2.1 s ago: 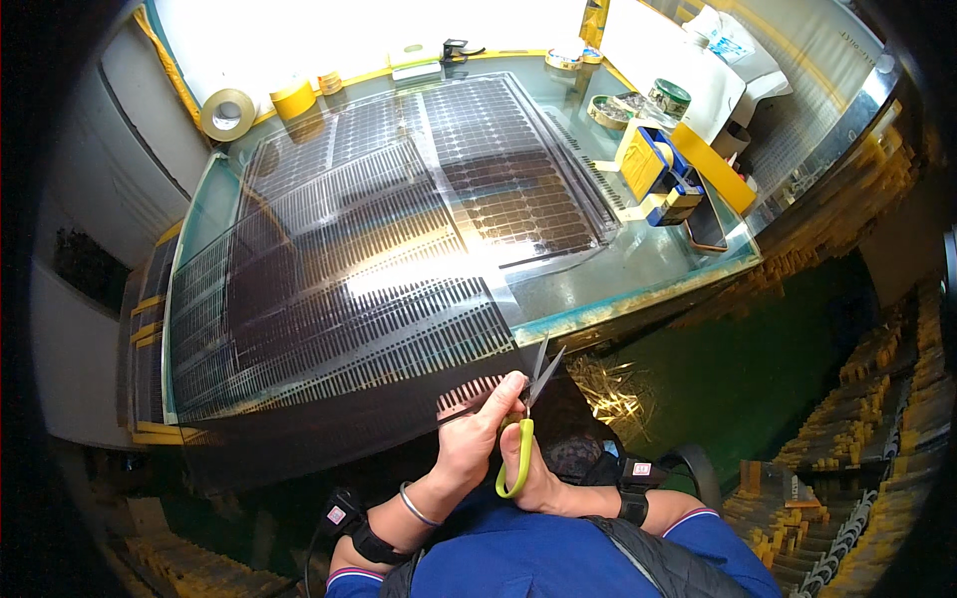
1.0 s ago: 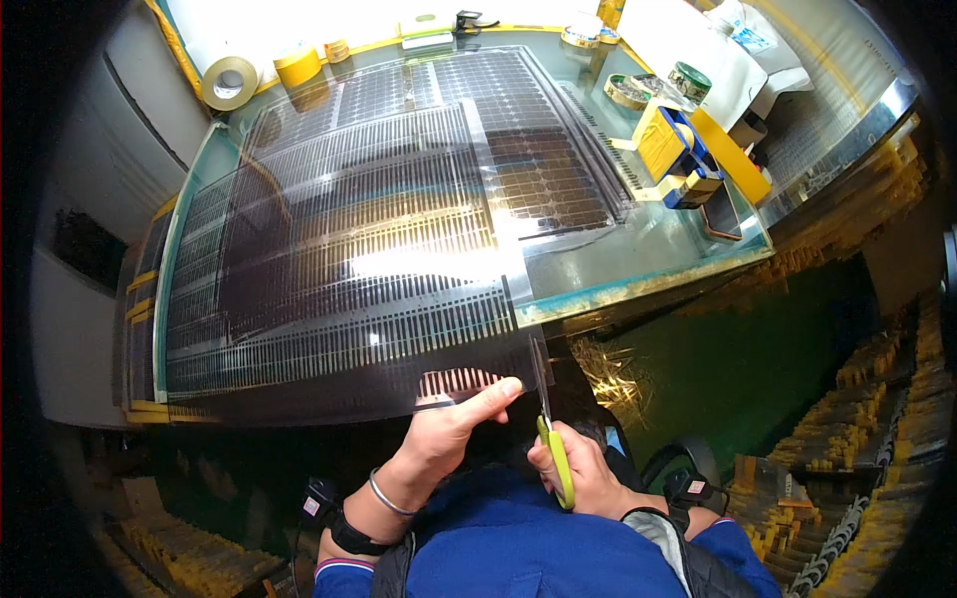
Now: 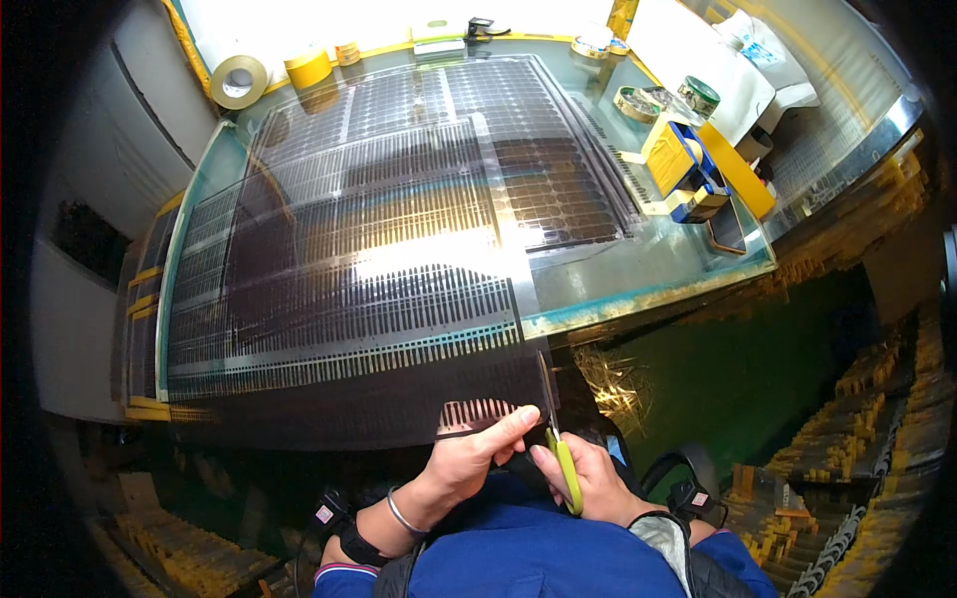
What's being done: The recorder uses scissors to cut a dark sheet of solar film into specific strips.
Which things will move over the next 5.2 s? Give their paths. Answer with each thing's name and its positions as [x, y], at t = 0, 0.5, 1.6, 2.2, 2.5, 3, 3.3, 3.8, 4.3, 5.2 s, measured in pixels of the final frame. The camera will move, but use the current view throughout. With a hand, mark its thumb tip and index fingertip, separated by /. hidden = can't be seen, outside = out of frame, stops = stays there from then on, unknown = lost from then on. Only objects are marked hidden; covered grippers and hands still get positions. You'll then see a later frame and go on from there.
green-handled scissors: [556, 437] [563, 431] [580, 418] [583, 403] [587, 398] [594, 383] [600, 369] [614, 353] [623, 338] [652, 308]
dark slotted film sheet: [359, 287] [367, 297] [380, 309] [383, 322] [384, 326] [393, 328] [400, 325] [410, 318] [415, 321] [427, 317]
left hand: [529, 411]/[527, 427] [543, 433]/[543, 454] [567, 466]/[567, 482] [575, 486]/[570, 504] [574, 490]/[571, 508] [576, 499]/[586, 511] [579, 504]/[587, 520] [577, 508]/[586, 524] [573, 511]/[583, 525] [570, 523]/[574, 537]
right hand: [535, 453]/[552, 470] [546, 450]/[549, 460] [565, 434]/[565, 447] [567, 418]/[569, 430] [566, 409]/[567, 428] [576, 392]/[575, 413] [585, 380]/[580, 390] [596, 359]/[591, 376] [604, 347]/[599, 360] [629, 322]/[622, 328]

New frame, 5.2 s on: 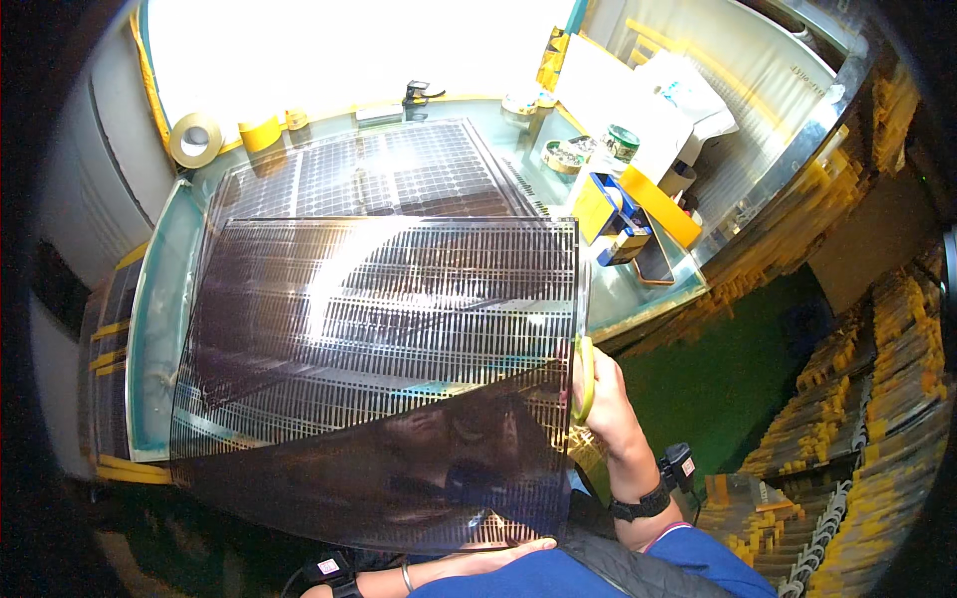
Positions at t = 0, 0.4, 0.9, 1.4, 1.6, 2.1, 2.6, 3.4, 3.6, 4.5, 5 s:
green-handled scissors: [585, 347] [593, 331] [599, 309] [567, 349] [501, 436] [500, 450] [510, 452] [530, 428] [564, 398] [528, 435] [494, 457]
dark slotted film sheet: [380, 377] [383, 374] [386, 368] [355, 319] [314, 325] [321, 334] [333, 337] [234, 324] [232, 313] [280, 364] [311, 354]
left hand: [542, 550]/[549, 564] [542, 556]/[544, 568] [541, 554]/[535, 565] [399, 543]/[395, 556] [253, 506]/[271, 511] [465, 403]/[478, 412] [478, 428]/[487, 438] [214, 476]/[180, 444] [152, 454]/[137, 424] [427, 444]/[449, 450] [471, 423]/[477, 436]
right hand: [565, 362]/[559, 368] [576, 344]/[573, 358] [586, 318]/[577, 331] [542, 357]/[538, 378] [480, 446]/[485, 465] [483, 461]/[472, 477] [504, 465]/[480, 478] [517, 438]/[504, 451] [529, 413]/[526, 422] [501, 444]/[484, 457] [485, 470]/[454, 472]

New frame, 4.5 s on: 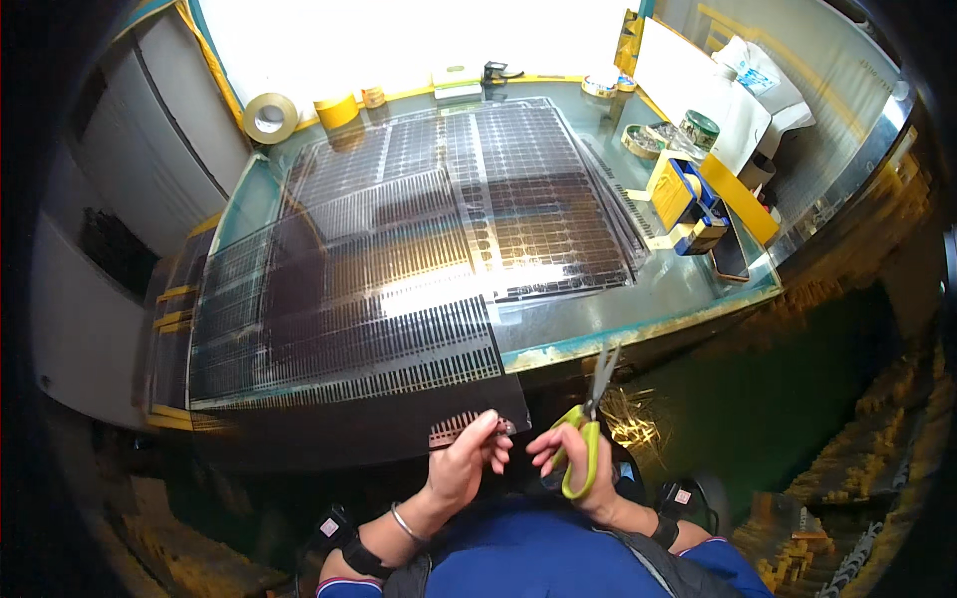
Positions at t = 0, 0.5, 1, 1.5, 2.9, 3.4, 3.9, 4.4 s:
green-handled scissors: [589, 422] [552, 440] [551, 438] [557, 453] [567, 460] [574, 454] [583, 449] [595, 441]
dark slotted film sheet: [351, 326] [383, 318] [385, 320] [389, 307] [389, 317] [395, 325] [404, 336] [412, 344]
left hand: [487, 418]/[508, 426] [534, 402]/[539, 416] [544, 407]/[548, 413] [532, 414]/[533, 428] [544, 439]/[548, 453] [557, 461]/[557, 478] [568, 479]/[569, 495] [581, 497]/[574, 515]
right hand: [561, 427]/[542, 438] [541, 451]/[510, 449] [534, 450]/[517, 440] [551, 470]/[533, 474] [546, 476]/[555, 490] [555, 476]/[561, 484] [568, 473]/[573, 479] [580, 456]/[580, 465]

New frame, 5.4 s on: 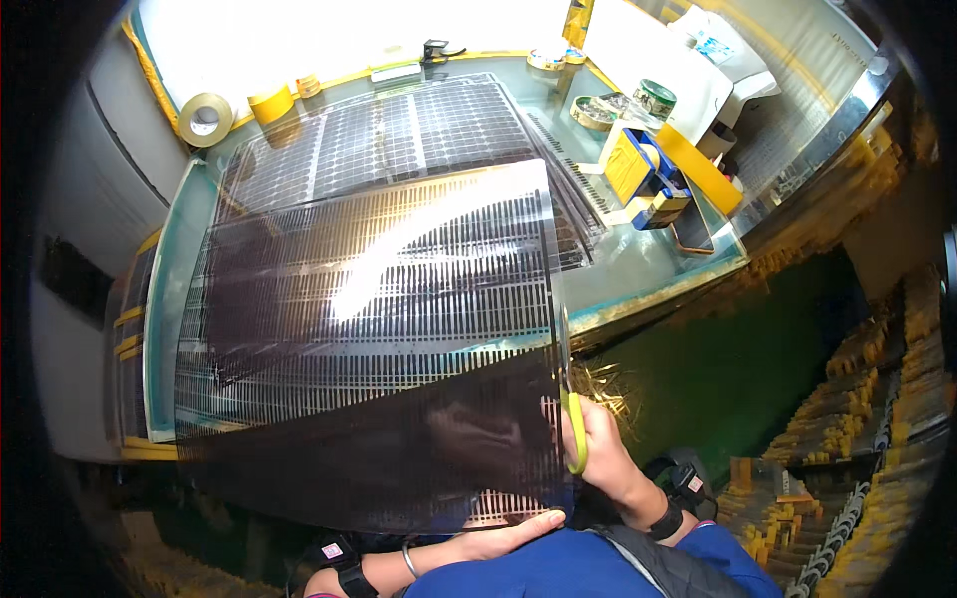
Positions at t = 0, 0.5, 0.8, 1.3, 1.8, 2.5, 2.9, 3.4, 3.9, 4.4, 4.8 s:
green-handled scissors: [571, 401] [582, 376] [586, 367] [594, 350] [608, 332] [633, 298] [649, 274] [505, 442] [533, 426] [530, 440] [577, 412]
dark slotted film sheet: [377, 351] [386, 353] [388, 352] [392, 351] [396, 348] [409, 339] [409, 325] [323, 283] [340, 306] [336, 309] [314, 287]
left hand: [558, 513]/[568, 529] [564, 524]/[570, 541] [556, 529]/[565, 538] [538, 522]/[552, 532] [535, 518]/[541, 527] [537, 523]/[530, 533] [536, 528]/[524, 540] [348, 437]/[370, 431] [508, 393]/[516, 407] [499, 414]/[511, 427] [368, 437]/[373, 433]
right hand: [557, 410]/[555, 423] [565, 390]/[557, 395] [570, 376]/[560, 381] [576, 360]/[567, 369] [588, 344]/[588, 356] [615, 308]/[606, 321] [634, 281]/[615, 286] [485, 454]/[489, 474] [515, 440]/[496, 441] [527, 458]/[499, 470] [560, 428]/[545, 442]

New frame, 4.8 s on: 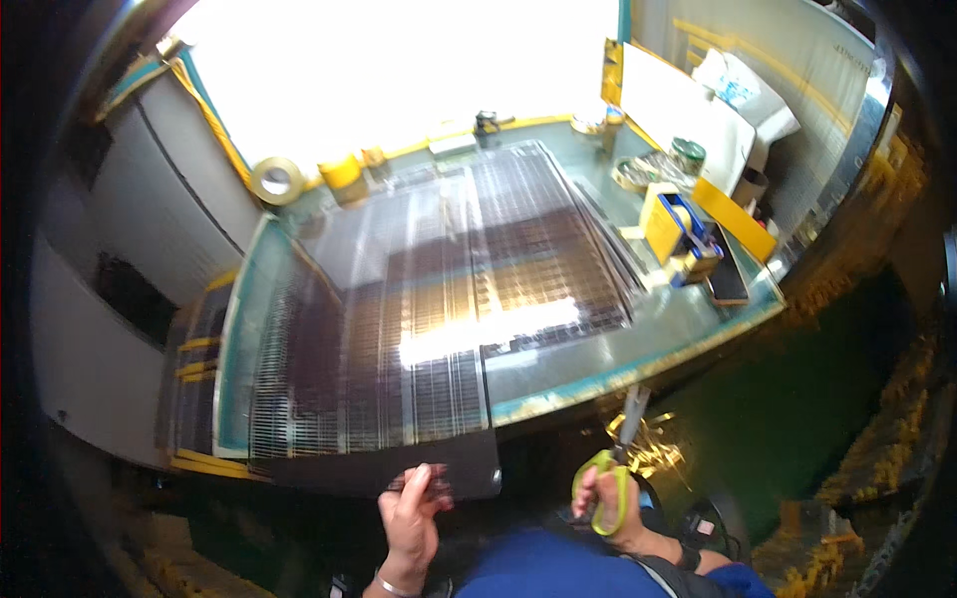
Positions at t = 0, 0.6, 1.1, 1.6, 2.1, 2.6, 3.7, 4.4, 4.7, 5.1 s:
green-handled scissors: [618, 459] [587, 329] [542, 283] [657, 347] [663, 375] [533, 443] [679, 352] [573, 495] [577, 476] [576, 470]
dark slotted film sheet: [381, 336] [420, 291] [470, 262] stops
dark slotted film sheet: hidden hidden hidden hidden [173, 402] [304, 400] [329, 396] [395, 369] [411, 365] [414, 368]
left hand: [427, 474]/[432, 470] [275, 409]/[264, 387] [246, 471]/[236, 470] [272, 461]/[269, 458] [184, 394]/[186, 385] [502, 496]/[494, 467] [353, 507]/[370, 506] [529, 446]/[542, 450] [560, 438]/[569, 449] [570, 440]/[573, 453]
right hand: [600, 472]/[588, 486] [569, 344]/[582, 300] [557, 304]/[555, 265] [638, 340]/[632, 320] [641, 373]/[629, 362] [517, 458]/[505, 464] [662, 348]/[645, 349] [557, 505]/[543, 508] [557, 488]/[540, 483] [559, 478]/[547, 455]

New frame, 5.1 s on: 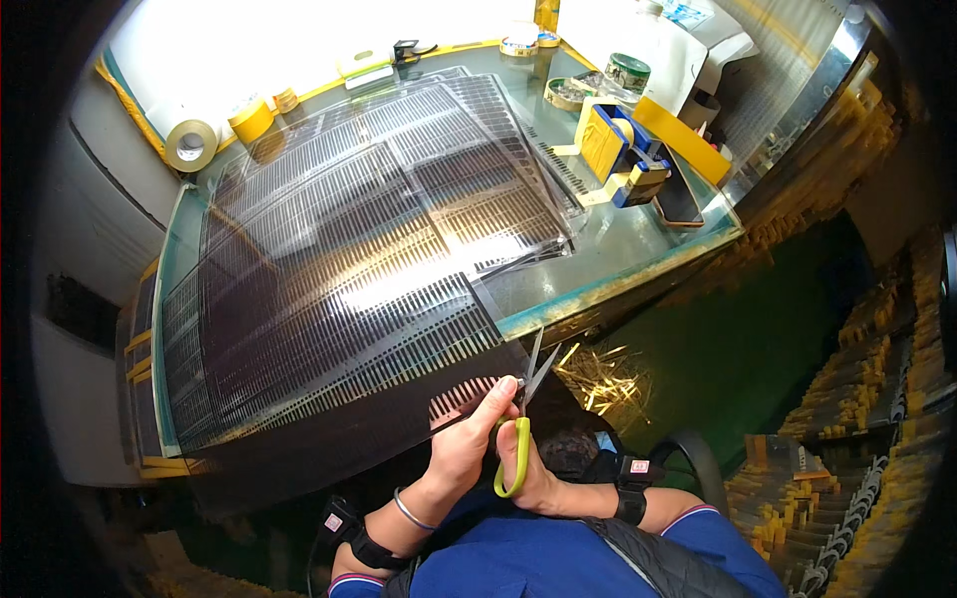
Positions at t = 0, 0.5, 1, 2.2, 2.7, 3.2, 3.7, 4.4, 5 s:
green-handled scissors: [520, 416] [516, 417] [519, 433] [524, 451] [526, 448] [534, 440] [552, 427] [552, 410] [551, 387]
dark slotted film sheet: [326, 317] [325, 318] [317, 320] [315, 328] [317, 334] [327, 345] [339, 357] [347, 362] [356, 361]
left hand: [508, 383]/[513, 397] [510, 386]/[513, 401] [490, 395]/[492, 418] [484, 419]/[486, 433] [496, 437]/[496, 456] [513, 462]/[517, 476] [540, 488]/[541, 502] [550, 502]/[561, 512] [553, 511]/[567, 524]
right hand: [502, 427]/[487, 401] [496, 428]/[484, 405] [506, 448]/[491, 454] [503, 467]/[526, 483] [506, 467]/[524, 480] [520, 461]/[531, 469] [534, 446]/[537, 452] [533, 427]/[528, 423] [533, 398]/[539, 415]

